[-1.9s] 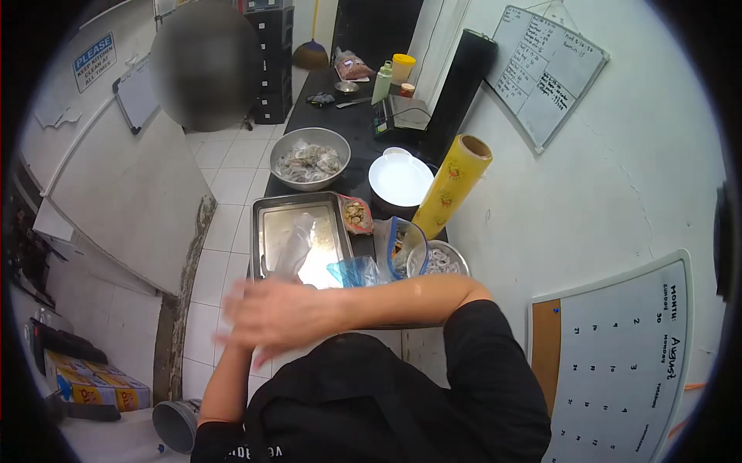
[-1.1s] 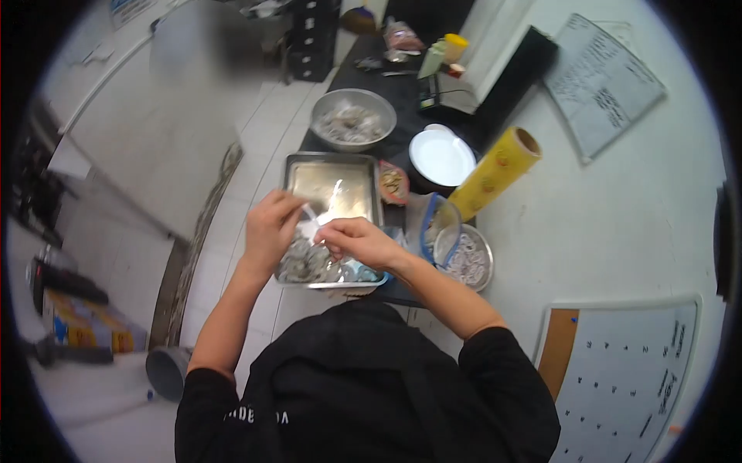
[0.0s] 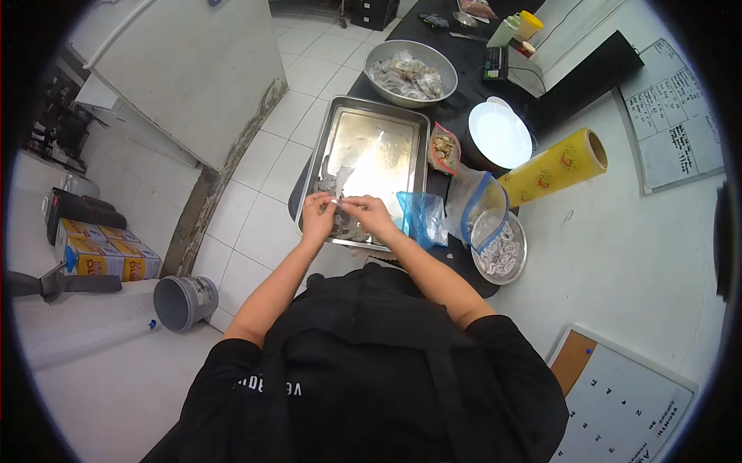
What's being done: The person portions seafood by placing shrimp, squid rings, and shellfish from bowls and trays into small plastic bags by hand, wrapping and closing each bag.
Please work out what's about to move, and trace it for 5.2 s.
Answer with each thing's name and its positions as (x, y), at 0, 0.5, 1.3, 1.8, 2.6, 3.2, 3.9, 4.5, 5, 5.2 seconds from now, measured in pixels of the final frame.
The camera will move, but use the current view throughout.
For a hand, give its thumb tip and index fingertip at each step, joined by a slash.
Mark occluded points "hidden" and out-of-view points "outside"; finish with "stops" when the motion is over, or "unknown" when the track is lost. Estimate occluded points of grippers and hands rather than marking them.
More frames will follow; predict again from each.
small clear knotted bag of seafood: (341, 215) (339, 224) (342, 218) (336, 206) (340, 219) (344, 211) (365, 201) (380, 198) (423, 81) (423, 81)
left hand: (336, 205)/(335, 202) (338, 214)/(341, 215) (339, 212)/(339, 208) (339, 208)/(335, 207) (336, 210)/(343, 181) (330, 200)/(353, 183) (350, 194)/(354, 193) (338, 202)/(338, 205) (337, 207)/(334, 206) (356, 198)/(353, 193)
right hand: (344, 203)/(343, 204) (340, 217)/(344, 216) (345, 211)/(346, 209) (343, 207)/(346, 204) (345, 210)/(348, 203) (358, 201)/(360, 197) (363, 212)/(365, 197) (386, 194)/(386, 191) (409, 114)/(406, 122) (462, 158)/(453, 158)

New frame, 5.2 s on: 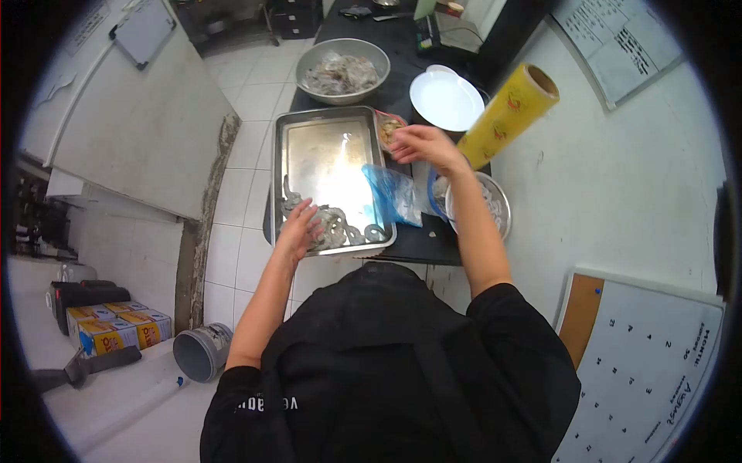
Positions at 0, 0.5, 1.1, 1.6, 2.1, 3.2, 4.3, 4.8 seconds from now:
small clear plastic bag: hidden hidden hidden (406, 198) (409, 203) (394, 204) (361, 209) (353, 203)
blue pack of plastic bags: (392, 194) (393, 192) (396, 204) (395, 208) (399, 224) (381, 243) stops
left hand: (314, 208)/(313, 204) (379, 194)/(375, 182) (388, 221)/(394, 207) (393, 224)/(393, 208) (390, 213)/(388, 202) (367, 191)/(372, 191) (358, 205)/(354, 191) (330, 194)/(328, 187)
right hand: (398, 137)/(392, 140) (398, 213)/(391, 203) (402, 216)/(406, 212) (400, 215)/(407, 213) (431, 199)/(427, 199) (410, 191)/(410, 174) (383, 196)/(385, 177) (374, 210)/(375, 202)

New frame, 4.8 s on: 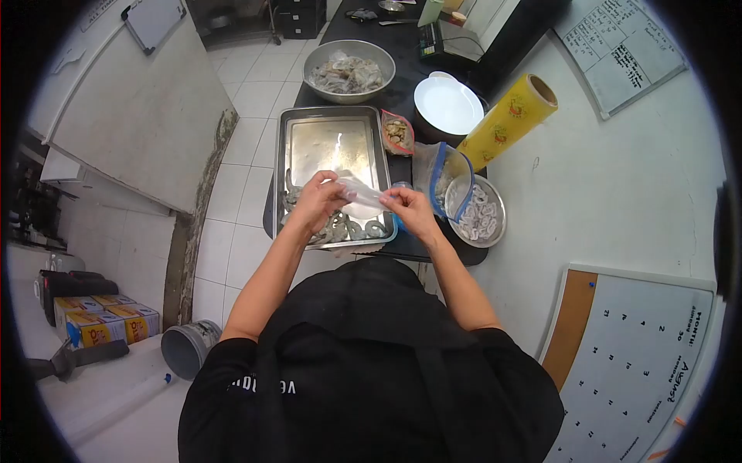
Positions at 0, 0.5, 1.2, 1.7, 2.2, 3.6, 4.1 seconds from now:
small clear plastic bag: (363, 194) (366, 202) (422, 215) (418, 218) (413, 228) (412, 224) (415, 235)
left hand: (343, 184)/(340, 177) (347, 190)/(345, 181) (442, 190)/(414, 193) (419, 186)/(408, 191) (418, 198)/(407, 201) (422, 196)/(410, 186) (424, 201)/(421, 193)
right hand: (383, 202)/(383, 195) (384, 205)/(384, 205) (463, 187)/(475, 173) (466, 190)/(477, 163) (474, 198)/(478, 169) (465, 195)/(465, 194) (459, 194)/(455, 184)

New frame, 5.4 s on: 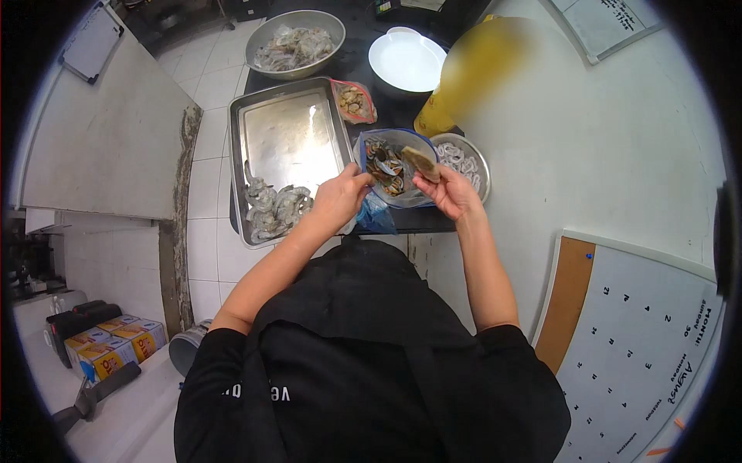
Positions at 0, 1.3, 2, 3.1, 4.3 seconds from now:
scallop on the half shell: (421, 163) (405, 165) hidden hidden hidden
left hand: (366, 190)/(371, 184) (383, 198)/(381, 180) (368, 207)/(367, 203) (371, 205)/(369, 201) (367, 195)/(363, 194)
right hand: (434, 163)/(421, 160) (414, 166)/(409, 154) (402, 167)/(405, 165) (383, 183)/(386, 174) (382, 160)/(384, 158)

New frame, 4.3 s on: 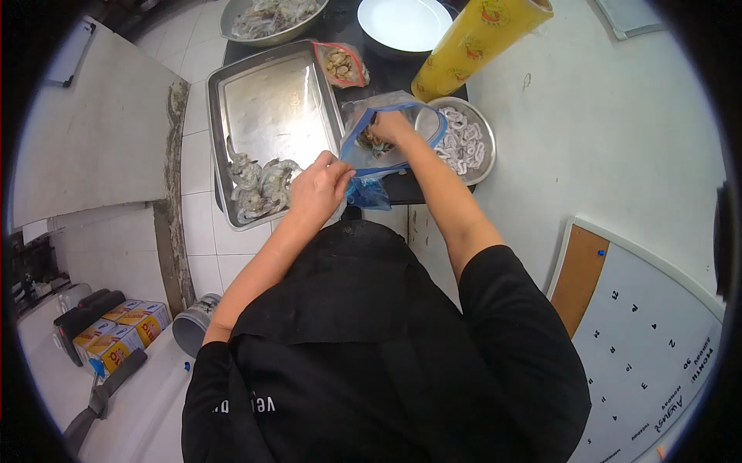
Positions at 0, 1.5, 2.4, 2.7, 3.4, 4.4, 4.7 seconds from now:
small clear plastic bag: hidden (324, 190) (287, 193) (285, 190) (295, 193) stops
handful of mussels: (373, 137) (367, 131) (288, 191) (289, 184) hidden (290, 195) (290, 195)
left hand: (352, 174)/(349, 172) (306, 182)/(315, 164) (277, 182)/(275, 178) (266, 189)/(267, 182) (281, 196)/(282, 187) stops
right hand: (374, 127)/(377, 124) (362, 120)/(370, 122) (287, 200)/(288, 189) (292, 184)/(277, 176) (332, 71)/(334, 70) (329, 56)/(327, 61) (328, 57)/(328, 60)

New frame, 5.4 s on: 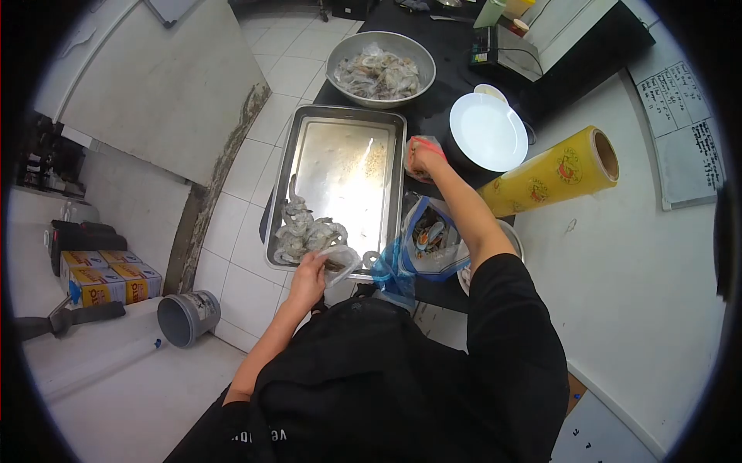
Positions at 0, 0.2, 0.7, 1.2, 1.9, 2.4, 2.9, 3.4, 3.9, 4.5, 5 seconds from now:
small clear plastic bag: (339, 263) (337, 263) (339, 261) (326, 261) (318, 258) (288, 242) (314, 257) (305, 254) (311, 255) (343, 262) (355, 264)
handful of small clams: (421, 163) (421, 165) (421, 168) (330, 259) (312, 259) (283, 244) (310, 258) hidden hidden hidden hidden
raw peeled shrimp: (370, 259) (370, 259) (370, 259) (370, 259) (370, 259) (361, 254) (365, 250) (318, 255) (322, 247) (345, 256) (353, 258)
left hand: (322, 268)/(327, 258) (320, 268)/(325, 257) (321, 262)/(327, 250) (323, 265)/(325, 244) (305, 264)/(307, 243) (279, 249)/(277, 228) (302, 261)/(302, 242) (299, 263)/(304, 238) (296, 263)/(305, 245) (327, 264)/(342, 249) (338, 271)/(350, 255)
right hand: (414, 161)/(414, 153) (417, 172)/(417, 166) (418, 163)/(417, 170) (330, 253)/(329, 254) (349, 257)/(345, 248) (362, 251)/(367, 246) (359, 256)/(365, 248) (308, 262)/(307, 251) (329, 260)/(320, 251) (503, 262)/(506, 260) (506, 255)/(509, 250)

